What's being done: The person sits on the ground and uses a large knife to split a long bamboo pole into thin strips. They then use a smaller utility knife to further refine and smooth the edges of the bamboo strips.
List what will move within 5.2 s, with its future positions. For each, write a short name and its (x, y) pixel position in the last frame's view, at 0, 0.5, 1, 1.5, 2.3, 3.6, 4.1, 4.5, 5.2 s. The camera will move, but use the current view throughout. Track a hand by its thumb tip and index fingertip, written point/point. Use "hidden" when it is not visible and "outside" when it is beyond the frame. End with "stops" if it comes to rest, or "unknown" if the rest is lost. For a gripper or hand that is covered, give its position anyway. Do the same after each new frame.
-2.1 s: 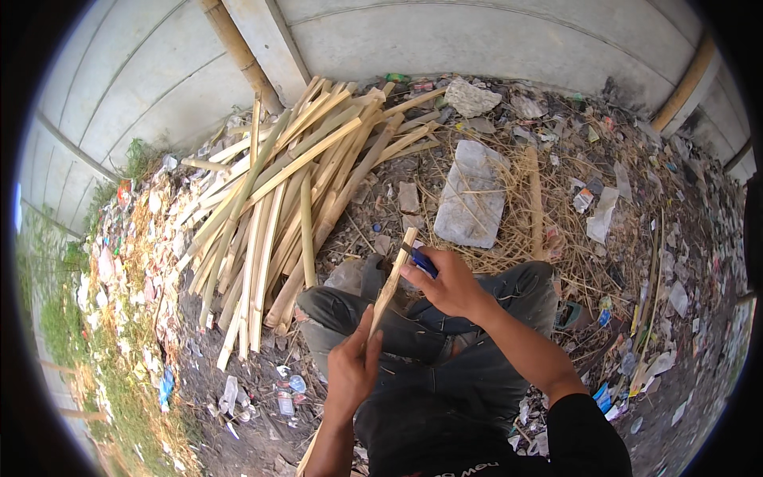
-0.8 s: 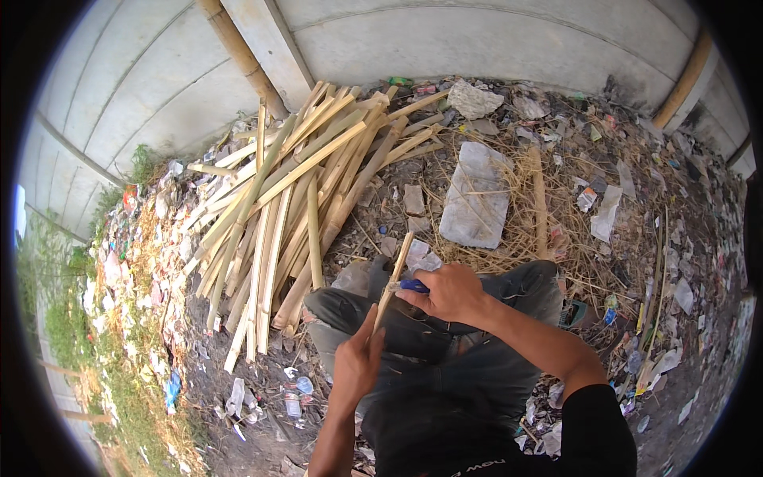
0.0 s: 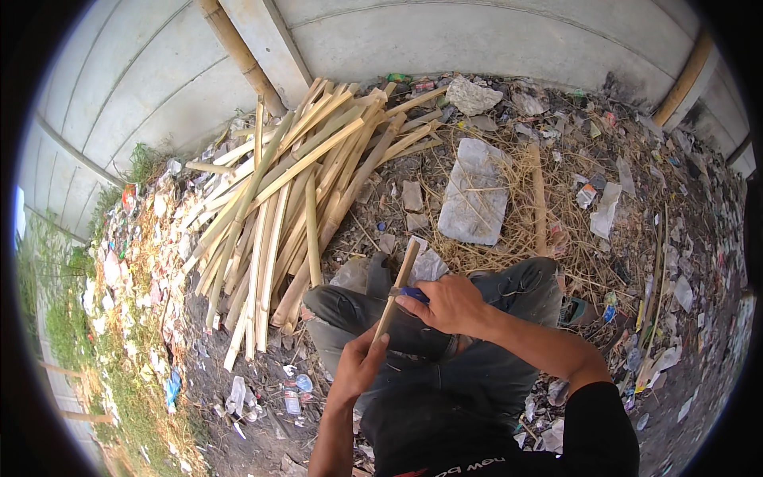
long pale bamboo strip: (378, 334) (378, 326) (376, 316) (371, 320) (378, 326) (379, 318) (368, 335) (370, 319) (371, 328)
blue utility knife: (415, 295) (454, 251) (421, 277) (438, 266) (431, 276) (423, 282) (458, 241) (418, 274) (412, 294)
left hand: (386, 337)/(389, 320) (383, 338)/(373, 317) (384, 330)/(371, 307) (375, 337)/(360, 314) (384, 339)/(371, 317) (384, 335)/(373, 311) (373, 352)/(360, 328) (377, 339)/(363, 316) (376, 342)/(359, 320)
right hand: (403, 298)/(426, 298) (440, 251)/(453, 265) (411, 279)/(432, 279) (426, 267)/(439, 273) (422, 278)/(437, 285) (409, 286)/(428, 283) (448, 238)/(456, 252) (406, 273)/(427, 276) (398, 301)/(426, 304)

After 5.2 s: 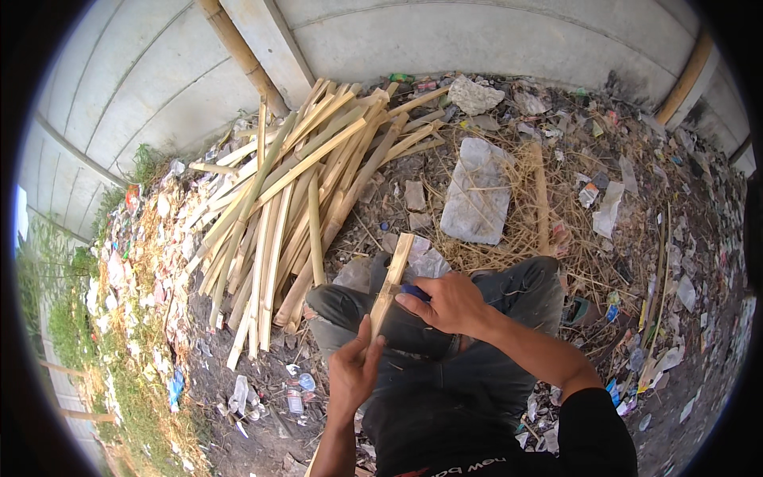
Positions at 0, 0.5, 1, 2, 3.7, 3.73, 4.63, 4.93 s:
long pale bamboo strip: (373, 327) (368, 343) (381, 334) (378, 328) (395, 308) (395, 307) (388, 314) (394, 309)
blue utility knife: (415, 292) (476, 205) (422, 285) (417, 294) (446, 260) (445, 259) (469, 238) (435, 281)
left hand: (378, 340)/(362, 318) (374, 364)/(363, 346) (383, 341)/(380, 324) (381, 338)/(375, 324) (396, 331)/(387, 303) (395, 331)/(387, 303) (396, 319)/(385, 313) (401, 305)/(394, 314)
right hand: (400, 299)/(428, 302) (471, 206)/(480, 227) (398, 294)/(407, 285) (407, 281)/(419, 295) (419, 271)/(431, 270) (421, 268)/(433, 267) (454, 244)/(453, 251) (427, 282)/(443, 288)

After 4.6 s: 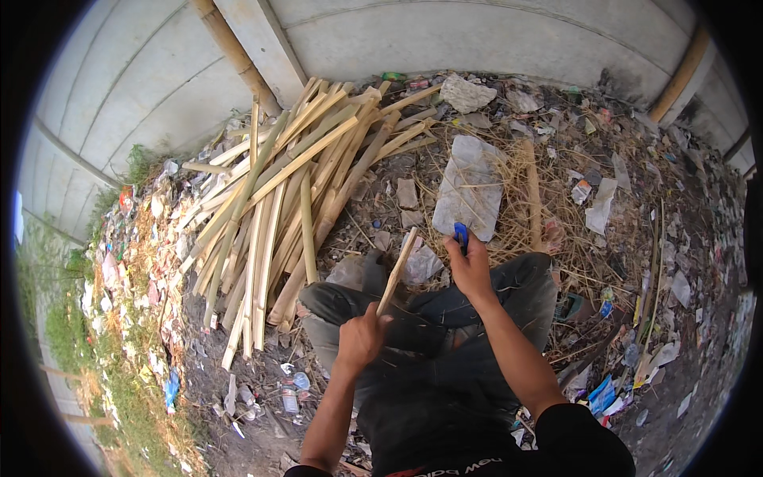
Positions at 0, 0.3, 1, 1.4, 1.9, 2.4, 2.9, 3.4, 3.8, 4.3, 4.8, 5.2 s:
long pale bamboo strip: (380, 311) (387, 307) (384, 315) (384, 314) (389, 309) (389, 312) (395, 326) (392, 320) (395, 316) (397, 316) (397, 325) (389, 325)
blue utility knife: (461, 235) (427, 278) (459, 246) (415, 279) (430, 258) (432, 263) (473, 197) (425, 289) (439, 264) (441, 261) (507, 212) (437, 269)
left hand: (389, 316)/(378, 310) (393, 303)/(387, 311) (390, 313)/(383, 327) (390, 310)/(384, 325) (394, 304)/(388, 319) (394, 310)/(384, 323) (398, 323)/(389, 342) (400, 313)/(392, 335) (400, 314)/(394, 324) (403, 322)/(395, 321) (402, 324)/(389, 333) (396, 321)/(386, 334)
right hand: (446, 241)/(446, 248) (419, 279)/(435, 285) (450, 248)/(465, 253) (407, 283)/(425, 282) (419, 260)/(436, 260) (422, 265)/(438, 266) (469, 201)/(476, 217) (418, 288)/(436, 295) (428, 267)/(446, 271) (429, 264)/(445, 265) (495, 208)/(502, 227) (425, 276)/(444, 281)

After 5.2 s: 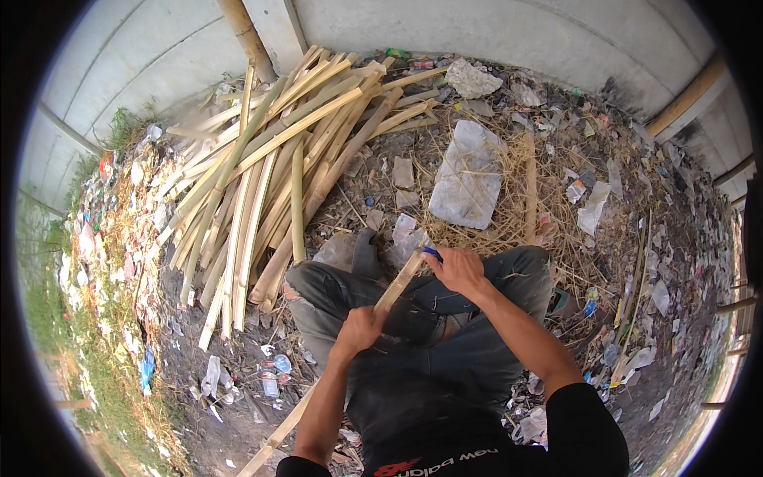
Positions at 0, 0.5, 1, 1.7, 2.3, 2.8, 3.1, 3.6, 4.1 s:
blue utility knife: (433, 254) (423, 246) (448, 227) (440, 250) (425, 254) (457, 232) (409, 277) (407, 277) (468, 216)
left hand: (388, 306)/(375, 319) (387, 298)/(376, 313) (384, 307)/(373, 319) (381, 306)/(371, 315) (384, 306)/(373, 313) (381, 309)/(372, 313) (378, 311)/(374, 302) stops
right hand: (422, 261)/(439, 267) (412, 256)/(431, 259) (439, 229)/(453, 240) (433, 251)/(446, 260) (415, 260)/(432, 264) (446, 233)/(457, 243) (403, 277)/(420, 279) (405, 269)/(422, 271) (452, 218)/(460, 234)

